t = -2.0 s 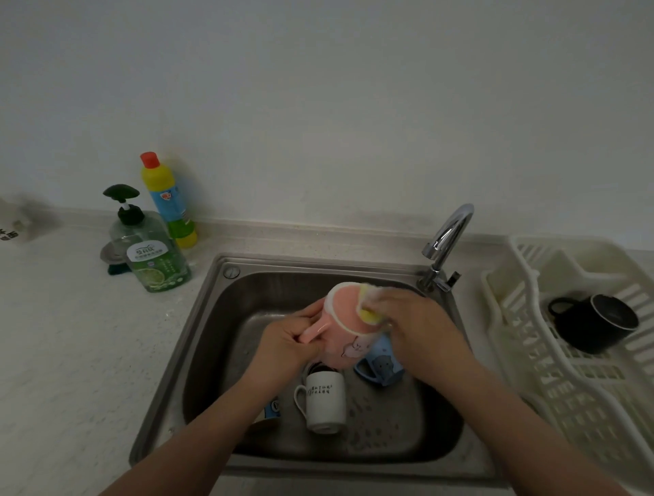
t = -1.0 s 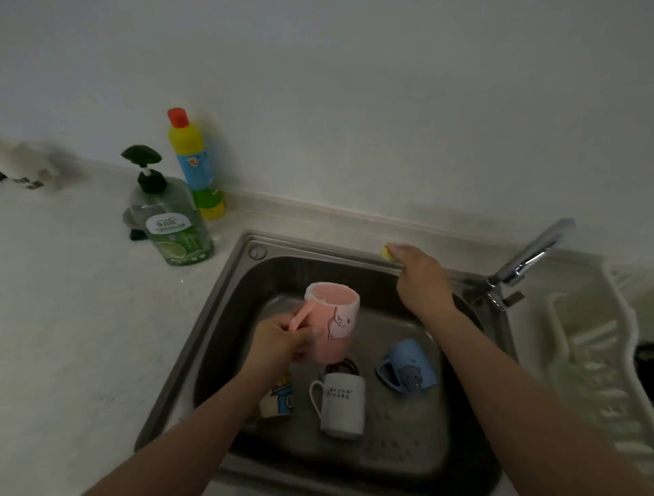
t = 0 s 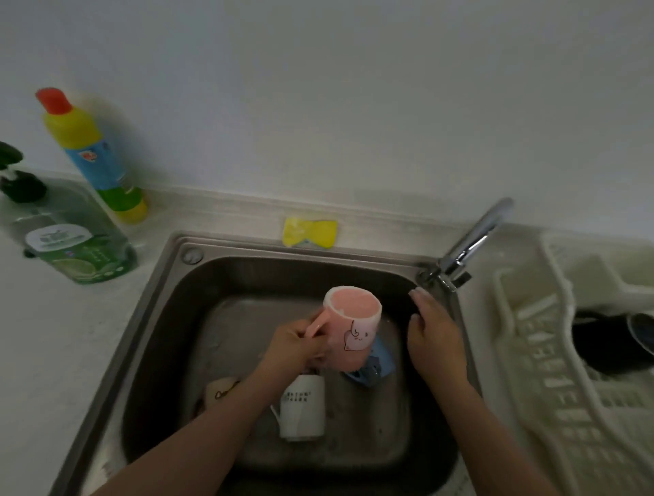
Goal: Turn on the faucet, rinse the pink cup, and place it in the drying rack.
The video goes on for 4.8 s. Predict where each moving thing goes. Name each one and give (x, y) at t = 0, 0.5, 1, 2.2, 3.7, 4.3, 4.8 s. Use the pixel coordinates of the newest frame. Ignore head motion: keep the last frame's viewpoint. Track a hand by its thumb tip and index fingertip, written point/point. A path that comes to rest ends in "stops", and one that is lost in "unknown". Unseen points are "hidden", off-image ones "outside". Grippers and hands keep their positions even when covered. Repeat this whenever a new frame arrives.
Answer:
pink mug with cartoon print: (348, 327) (401, 329) (408, 319) (388, 319) (400, 322) (408, 326) (397, 312)
left hand: (331, 343)/(332, 334) (381, 344)/(387, 338) (387, 335)/(392, 314) (369, 329)/(377, 322) (383, 325)/(385, 323) (389, 343)/(387, 339) (373, 333)/(377, 335)
right hand: (414, 318)/(413, 292) (458, 298)/(458, 277) (459, 302)/(447, 284) (410, 314)/(395, 301) (416, 305)/(401, 288) (407, 341)/(417, 286) (394, 327)/(384, 299)

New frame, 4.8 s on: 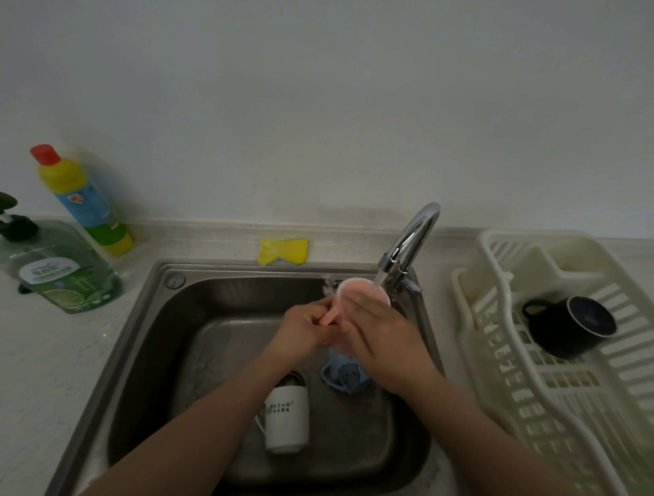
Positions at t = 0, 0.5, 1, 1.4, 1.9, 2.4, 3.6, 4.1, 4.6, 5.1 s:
pink mug with cartoon print: (355, 312) (353, 316) (362, 315) (357, 318) (356, 317) (359, 318) (350, 314) (355, 320) (348, 312) (362, 327)
left hand: (339, 334)/(339, 334) (340, 334)/(335, 334) (349, 334)/(349, 334) (342, 333)/(345, 327) (341, 336)/(341, 331) (345, 335)/(349, 328) (337, 328)/(337, 327) (343, 332)/(335, 335) (337, 320)/(337, 318) (346, 301)/(348, 320)
right hand: (347, 322)/(342, 301) (364, 303)/(357, 287) (373, 315)/(367, 297) (370, 306)/(367, 291) (364, 321)/(357, 309) (360, 314)/(350, 300) (358, 318)/(347, 301) (371, 312)/(365, 296) (359, 325)/(348, 306) (369, 304)/(369, 270)

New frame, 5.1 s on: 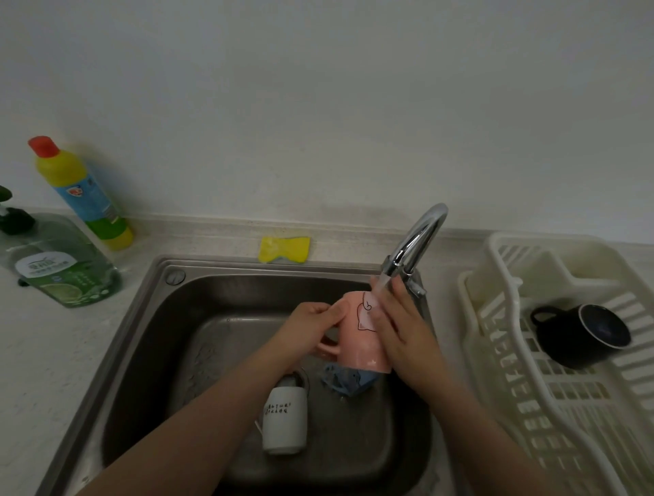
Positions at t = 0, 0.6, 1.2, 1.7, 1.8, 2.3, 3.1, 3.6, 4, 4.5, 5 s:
pink mug with cartoon print: (362, 331) (352, 332) (340, 321) (347, 314) (347, 317) (356, 328) (346, 329) (349, 322) stops
left hand: (346, 304)/(348, 323) (338, 304)/(347, 328) (316, 300)/(332, 322) (325, 296)/(340, 317) (328, 297)/(342, 319) (338, 306)/(342, 331) (324, 303)/(334, 325) (331, 299)/(337, 321) (327, 299)/(336, 321) (331, 299)/(342, 324) (329, 298)/(337, 319)
right hand: (370, 307)/(370, 273) (357, 333)/(346, 304) (356, 334)/(360, 296) (342, 351)/(349, 300) (351, 340)/(345, 298) (349, 365)/(340, 328) (353, 316)/(369, 279) (345, 352)/(336, 314) (360, 320)/(367, 282) (335, 364)/(336, 316) (350, 329)/(358, 284)

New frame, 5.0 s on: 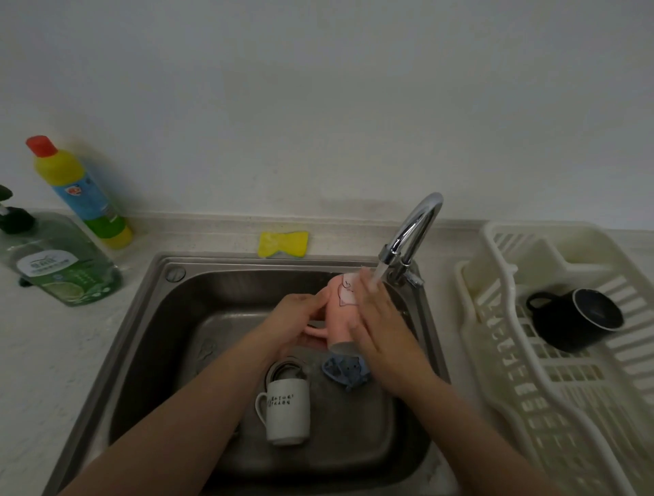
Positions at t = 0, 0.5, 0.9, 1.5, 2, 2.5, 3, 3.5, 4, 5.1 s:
pink mug with cartoon print: (346, 311) (349, 310) (343, 318) (347, 313) (358, 303) (380, 325) (349, 325) (353, 351) (375, 341) (357, 350)
left hand: (328, 289)/(337, 310) (329, 288)/(341, 309) (332, 293)/(338, 315) (327, 291)/(334, 310) (336, 329)/(340, 300) (354, 299)/(347, 313) (324, 297)/(316, 310) (328, 326)/(324, 341) (352, 312)/(339, 328) (340, 322)/(334, 335)
right hand: (350, 317)/(357, 273) (351, 315)/(365, 275) (339, 318)/(336, 282) (358, 315)/(370, 276) (354, 287)/(359, 274) (380, 313)/(384, 291) (344, 333)/(357, 298) (348, 337)/(351, 331) (369, 334)/(383, 307) (355, 336)/(359, 327)

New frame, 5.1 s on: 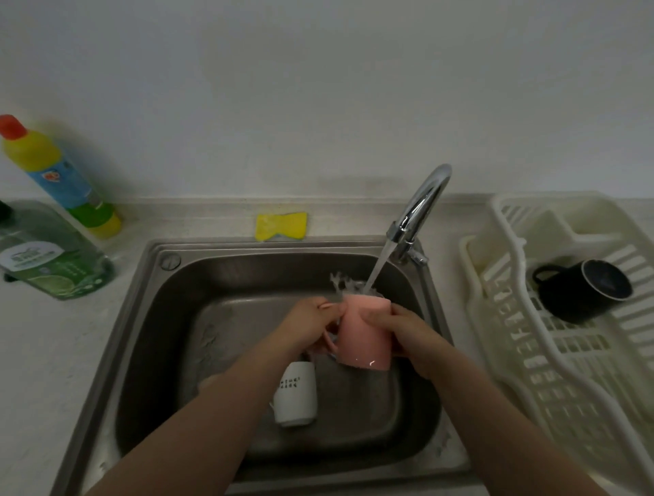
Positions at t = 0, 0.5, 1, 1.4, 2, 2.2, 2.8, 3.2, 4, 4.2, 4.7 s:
pink mug with cartoon print: (365, 331) (363, 312) (357, 330) (373, 332) (371, 314) (365, 326) (365, 349) (378, 314) (369, 346) (357, 321) (357, 320)
left hand: (346, 304)/(340, 317) (339, 294)/(331, 304) (342, 301)/(332, 309) (348, 309)/(343, 322) (348, 293)/(341, 300) (343, 304)/(335, 310) (342, 320)/(338, 334) (353, 293)/(352, 301) (345, 314)/(340, 330) (335, 296)/(332, 312) (341, 290)/(338, 307)
right hand: (362, 318)/(365, 308) (361, 308)/(368, 280) (361, 324)/(364, 296) (371, 312)/(368, 308) (372, 310)/(374, 282) (366, 324)/(367, 292) (359, 321)/(361, 328) (378, 298)/(379, 288) (366, 309)/(364, 318) (366, 312)/(365, 286) (358, 305)/(345, 278)

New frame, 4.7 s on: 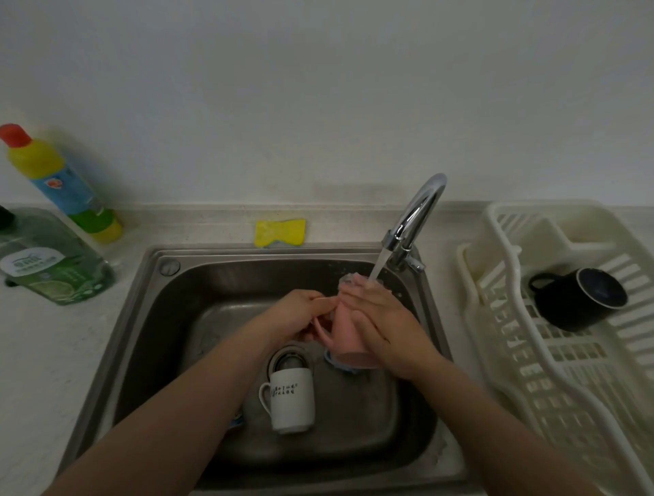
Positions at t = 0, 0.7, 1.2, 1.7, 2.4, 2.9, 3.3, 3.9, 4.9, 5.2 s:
pink mug with cartoon print: (354, 327) (360, 317) (354, 320) (356, 314) (359, 312) (355, 315) (365, 310) (354, 314) (376, 316) (361, 311)
left hand: (338, 297)/(334, 314) (337, 295)/(339, 311) (337, 292)/(335, 307) (328, 292)/(329, 309) (339, 285)/(337, 302) (328, 291)/(330, 308) (344, 287)/(340, 305) (330, 291)/(330, 308) (353, 288)/(352, 304) (333, 289)/(337, 303)
right hand: (354, 312)/(341, 285) (357, 338)/(352, 296) (361, 319)/(348, 286) (373, 309)/(385, 273) (355, 330)/(342, 295) (369, 315)/(382, 268) (356, 353)/(340, 319) (358, 358)/(356, 306) (387, 305)/(388, 266) (377, 306)/(391, 265)

